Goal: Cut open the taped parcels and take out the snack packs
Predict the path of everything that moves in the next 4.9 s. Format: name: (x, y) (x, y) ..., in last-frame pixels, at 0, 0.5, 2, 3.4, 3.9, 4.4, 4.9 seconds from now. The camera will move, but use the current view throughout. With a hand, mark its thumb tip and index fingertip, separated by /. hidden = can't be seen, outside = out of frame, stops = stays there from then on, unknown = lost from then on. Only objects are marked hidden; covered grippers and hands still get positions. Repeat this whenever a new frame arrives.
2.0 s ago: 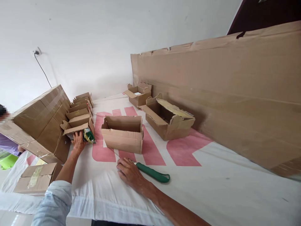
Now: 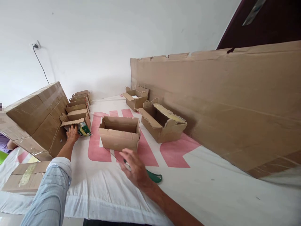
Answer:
green snack pack: (81, 130) (80, 131) (75, 135) stops
open cardboard box with upright flaps: (120, 134) (118, 135) hidden (106, 142) (111, 138) stops
right hand: (122, 162)/(118, 153) (126, 143)/(132, 126) (121, 152)/(121, 140) (128, 149)/(128, 144) (141, 171)/(142, 167) (142, 173)/(141, 170) (143, 174)/(143, 169)

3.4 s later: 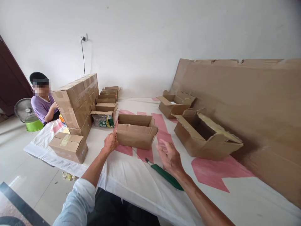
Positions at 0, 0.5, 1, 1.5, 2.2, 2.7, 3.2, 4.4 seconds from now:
open cardboard box with upright flaps: (135, 132) (143, 130) stops
small taped cardboard parcel: (69, 147) (69, 147) (69, 147) (69, 147) (73, 144) (104, 156) (108, 158) (112, 160)
left hand: (117, 138)/(119, 136) (111, 159)/(113, 162) (124, 138)/(124, 137) (127, 167)/(124, 176) (62, 137)/(58, 135) (89, 149)/(85, 143) (91, 151)/(89, 145) (91, 153)/(91, 149)
right hand: (156, 146)/(156, 142) (164, 170)/(166, 167) (166, 172)/(164, 169) (167, 173)/(167, 169) (167, 174)/(167, 170) (166, 173)/(167, 171) (139, 172)/(142, 156) (130, 170)/(131, 155)

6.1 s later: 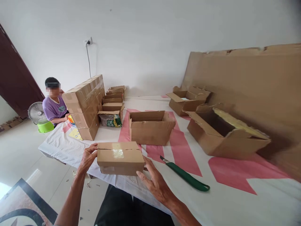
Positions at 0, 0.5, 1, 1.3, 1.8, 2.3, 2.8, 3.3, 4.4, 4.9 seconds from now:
green utility knife: (185, 176) (178, 172) (172, 169) (162, 165) (130, 150) (119, 149) (119, 149) (118, 149) (119, 147) (126, 146)

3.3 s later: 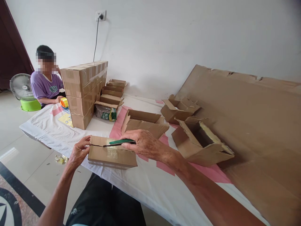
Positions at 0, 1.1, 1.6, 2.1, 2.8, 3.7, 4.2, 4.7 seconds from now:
small taped cardboard parcel: (111, 153) (112, 152) (112, 151) (113, 152) (115, 152) (115, 150) stops
green utility knife: (121, 143) (121, 140) (128, 141) (148, 143) (162, 166) (200, 180) stops
left hand: (94, 146)/(95, 145) (94, 145)/(95, 145) (95, 144)/(95, 145) (97, 144)/(98, 142) (97, 150)/(97, 136) (98, 156)/(97, 127) (105, 151)/(99, 129) (93, 138)/(92, 127)
right hand: (124, 143)/(120, 147) (126, 139)/(130, 145) (132, 139)/(131, 145) (150, 142)/(147, 146) (159, 167)/(158, 161) (129, 153)/(134, 138) (138, 145)/(137, 138) (147, 152)/(144, 146)

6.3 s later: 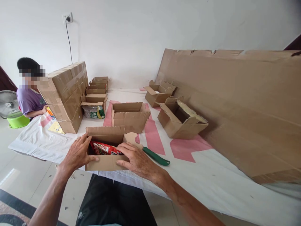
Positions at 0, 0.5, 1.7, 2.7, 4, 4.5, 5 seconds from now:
red snack pack: (106, 149) (103, 149) (105, 140) (100, 127) (97, 116) (95, 117) (94, 119)
left hand: (97, 156)/(94, 138) (99, 159)/(90, 137) (97, 158)/(81, 132) (91, 128)/(90, 123) (91, 127)/(92, 125) (92, 128)/(91, 124) (93, 129)/(92, 125)
right hand: (118, 160)/(115, 154) (113, 152)/(115, 150) (112, 134)/(122, 137) (114, 127)/(109, 124) (100, 117)/(97, 113) (97, 117)/(98, 116) (99, 119)/(100, 119)

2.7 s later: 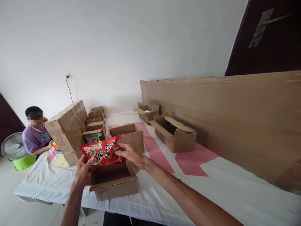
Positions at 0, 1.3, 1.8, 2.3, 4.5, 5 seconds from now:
red snack pack: (102, 153) (98, 144) (97, 145) (97, 147) stops
right hand: (113, 152)/(110, 150) (101, 144)/(99, 141) (99, 145)/(100, 143) (102, 147)/(103, 147) unknown

